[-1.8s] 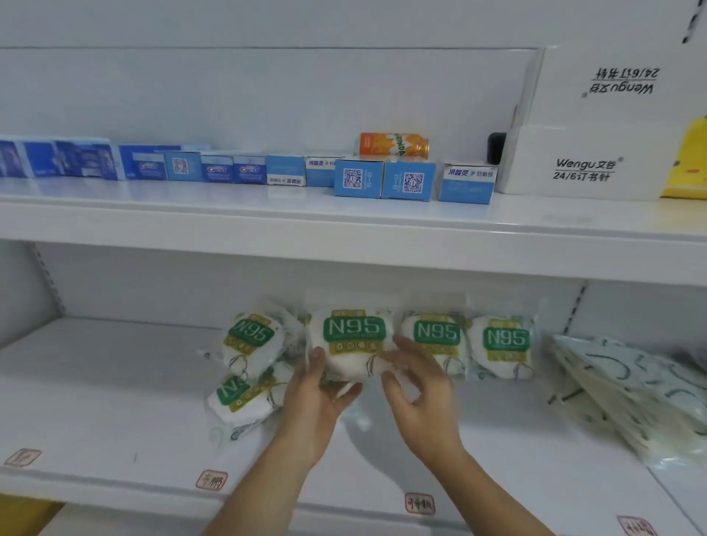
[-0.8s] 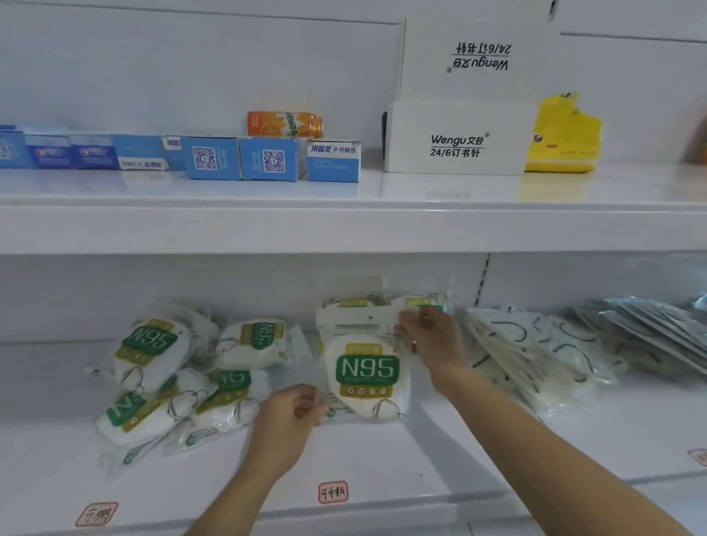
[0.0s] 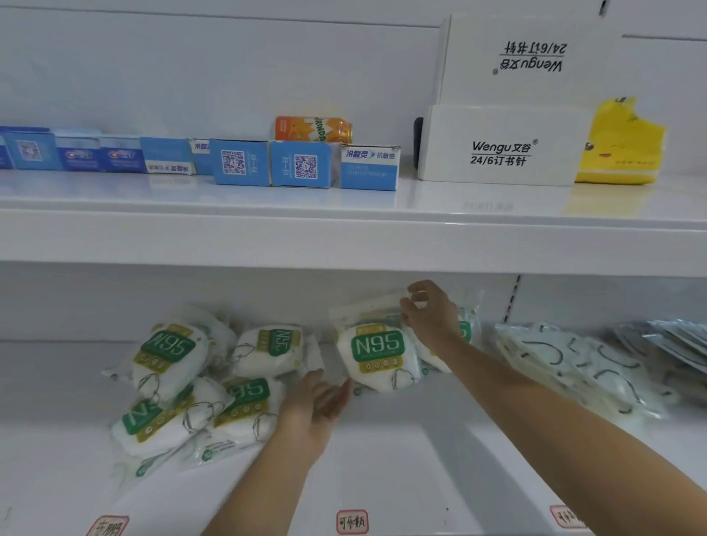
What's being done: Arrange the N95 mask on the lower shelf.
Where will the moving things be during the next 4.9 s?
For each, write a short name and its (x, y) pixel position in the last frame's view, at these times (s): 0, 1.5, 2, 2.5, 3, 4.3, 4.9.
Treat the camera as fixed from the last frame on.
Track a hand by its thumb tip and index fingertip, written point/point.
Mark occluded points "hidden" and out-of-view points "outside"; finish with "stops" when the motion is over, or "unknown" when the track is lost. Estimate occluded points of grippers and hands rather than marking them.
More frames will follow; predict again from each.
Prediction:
N95 mask packet: (273, 348) (423, 436) (499, 455) (464, 434) (492, 448) (463, 354) (451, 346)
left hand: (327, 373)/(328, 374) (364, 402)/(393, 396) (441, 446)/(460, 441) (411, 443)/(432, 434) (442, 381)/(450, 389) (381, 376)/(353, 354) (371, 361)/(338, 332)
right hand: (405, 299)/(408, 291) (461, 362)/(453, 346) (529, 402)/(527, 397) (544, 392)/(524, 388) (530, 425)/(514, 421) (475, 368)/(480, 340) (461, 366)/(481, 331)

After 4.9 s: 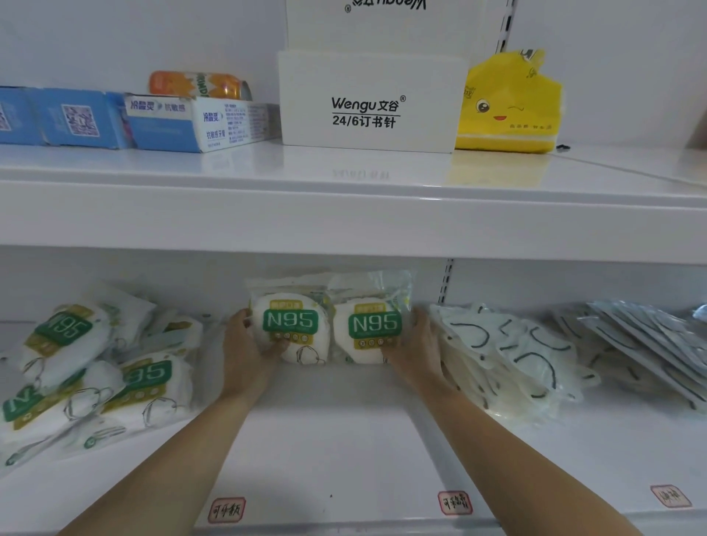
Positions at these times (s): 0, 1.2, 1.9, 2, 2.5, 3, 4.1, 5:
N95 mask packet: (291, 326) (264, 328) (137, 317) stops
N95 mask packet: (146, 389) (146, 389) (162, 393) (160, 393) (171, 428) (218, 397) (158, 348) (158, 348)
N95 mask packet: (175, 332) (175, 332) (175, 332) (175, 332) (175, 332) (175, 332) (175, 332) (182, 399)
left hand: (290, 344)/(257, 314) (257, 347)/(234, 309) (71, 417)/(82, 389) (97, 395)/(106, 380) (182, 422)/(198, 406) (213, 431)/(207, 426) (139, 403)/(143, 395) (89, 372)/(146, 378)
right hand: (384, 349)/(410, 312) (350, 366)/(354, 336) (222, 394)/(229, 379) (227, 403)/(238, 386) (273, 362)/(262, 371) (323, 341)/(308, 350) (192, 358)/(206, 336) (191, 434)/(198, 409)

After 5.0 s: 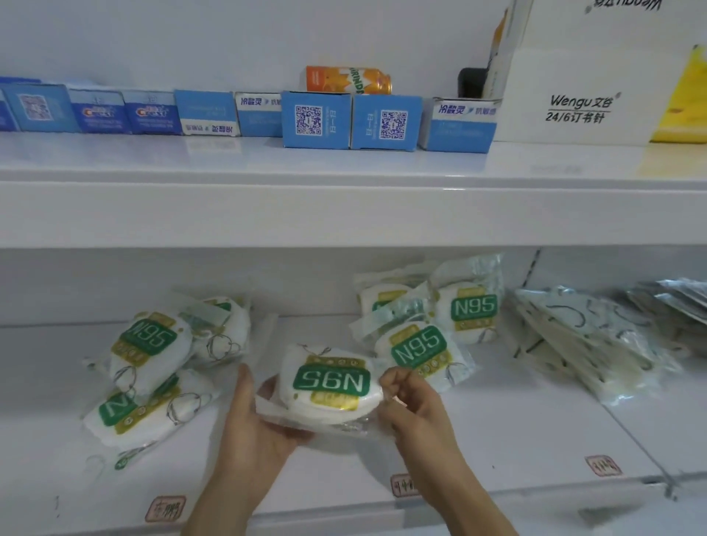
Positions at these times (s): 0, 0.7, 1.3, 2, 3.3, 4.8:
N95 mask packet: (420, 351) (430, 337) (427, 325) (427, 325) (417, 335) (404, 333)
N95 mask packet: (329, 387) (327, 384) (371, 372) (426, 385) (481, 328) (480, 326)
left hand: (259, 366)/(302, 368) (304, 404)/(305, 380) (366, 407)/(356, 372) (397, 406)/(399, 393) (410, 358)/(375, 327) (191, 446)/(200, 406)
right hand: (377, 418)/(377, 394) (437, 356)/(438, 337) (408, 387)/(411, 364) (479, 386)/(473, 384) (510, 298)/(525, 276) (225, 394)/(231, 372)

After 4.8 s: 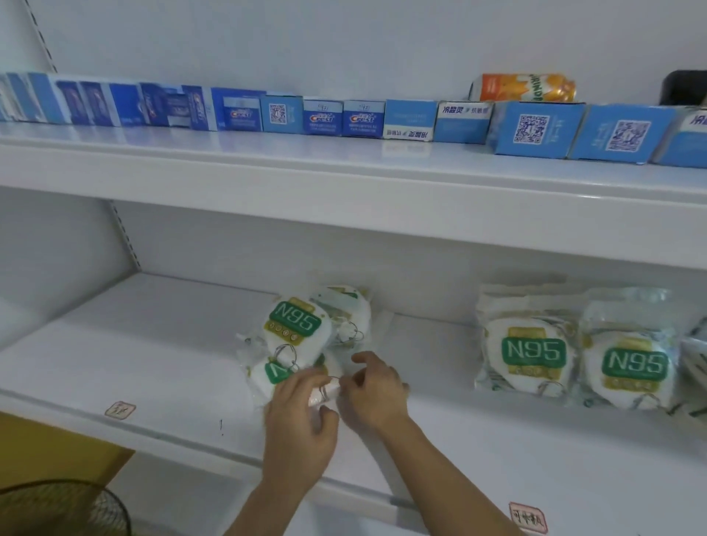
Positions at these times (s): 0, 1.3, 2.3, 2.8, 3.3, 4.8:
N95 mask packet: (289, 381) (465, 381) (545, 376) (539, 375) stops
N95 mask packet: (294, 329) (294, 329) (294, 329) (293, 327) (331, 364) (668, 395)
left hand: (324, 410)/(331, 378) (430, 396)/(430, 384) (487, 388)/(481, 373) (358, 360)/(338, 322) (337, 415)/(328, 369) (574, 425)/(582, 426)
right hand: (347, 373)/(352, 355) (497, 441)/(526, 405) (599, 327)/(599, 325) (432, 399)/(440, 374) (350, 357)/(356, 352) (705, 351)/outside

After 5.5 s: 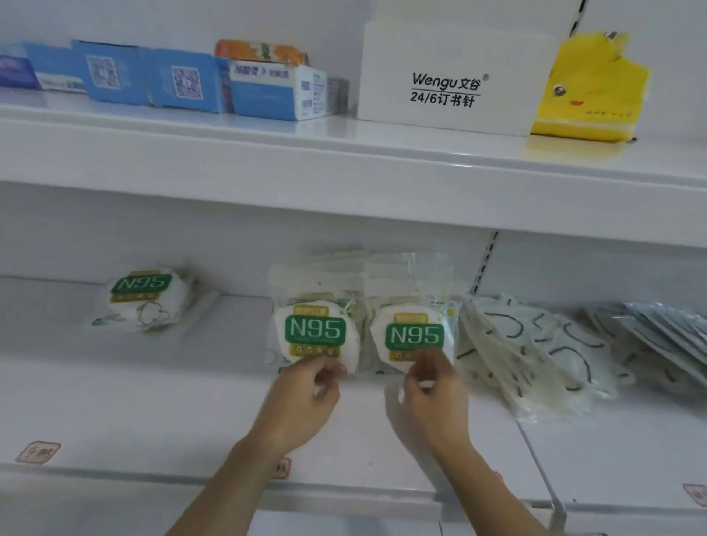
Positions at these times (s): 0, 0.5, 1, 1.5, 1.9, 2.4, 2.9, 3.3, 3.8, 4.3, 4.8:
N95 mask packet: (146, 295) (146, 295) (139, 303) (108, 332) (209, 366) (321, 354) stops
N95 mask packet: hidden hidden hidden (150, 317) (150, 317) (150, 317) (150, 317) (159, 342) (143, 350) (313, 382) (443, 363)
left hand: (334, 383)/(344, 377) (118, 327)/(122, 326) (126, 318)/(104, 310) (88, 363)/(73, 334) (165, 385)/(148, 388) (273, 397)/(268, 387) (198, 357)/(199, 341) (118, 339)/(112, 338) (87, 387)/(77, 339) (222, 394)/(232, 378) (385, 381)/(392, 386)
right hand: (411, 378)/(408, 361) (212, 384)/(207, 381) (220, 381)/(207, 379) (146, 329)/(173, 323) (251, 331)/(243, 336) (358, 312)/(368, 326) (366, 327)/(396, 306) (228, 348)/(221, 337) (147, 347)/(166, 343) (342, 346)/(337, 353) (485, 317)/(478, 321)

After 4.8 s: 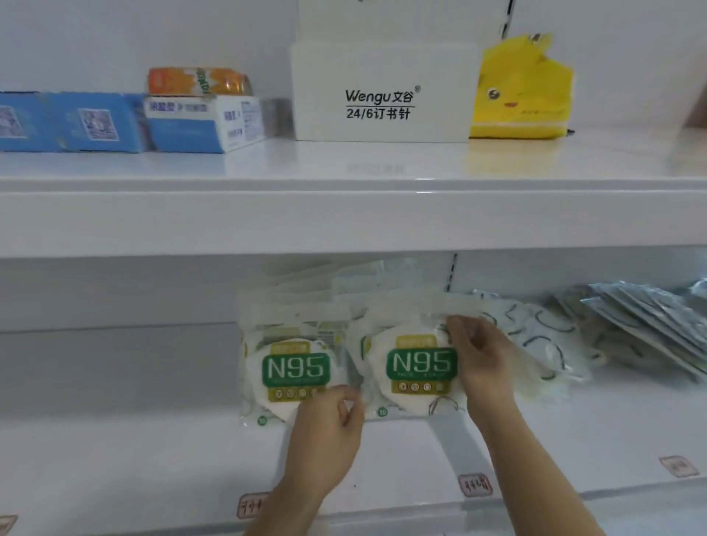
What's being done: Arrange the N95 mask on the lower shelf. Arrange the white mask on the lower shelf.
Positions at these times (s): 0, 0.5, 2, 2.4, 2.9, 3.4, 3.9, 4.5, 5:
N95 mask packet: (420, 369) (399, 366) (409, 363) stops
bunch of wrapped white masks with black ear loops: (539, 343) (539, 343) (531, 337) (563, 338) (571, 341) (556, 335) (517, 339) (518, 343) (523, 367)
left hand: (363, 397)/(370, 401) (311, 433)/(307, 438) (511, 375)/(474, 361) (559, 364)/(548, 368) (607, 327)/(568, 331) (588, 341)/(524, 307) (550, 347)/(515, 311) (542, 325)/(557, 290) (540, 371)/(569, 309)
right hand: (454, 319)/(448, 324) (433, 393)/(441, 382) (568, 375)/(560, 371) (615, 379)/(619, 384) (597, 408)/(583, 403) (602, 402)/(582, 399) (608, 341)/(610, 314) (599, 359)/(584, 328) (592, 373)/(579, 332)

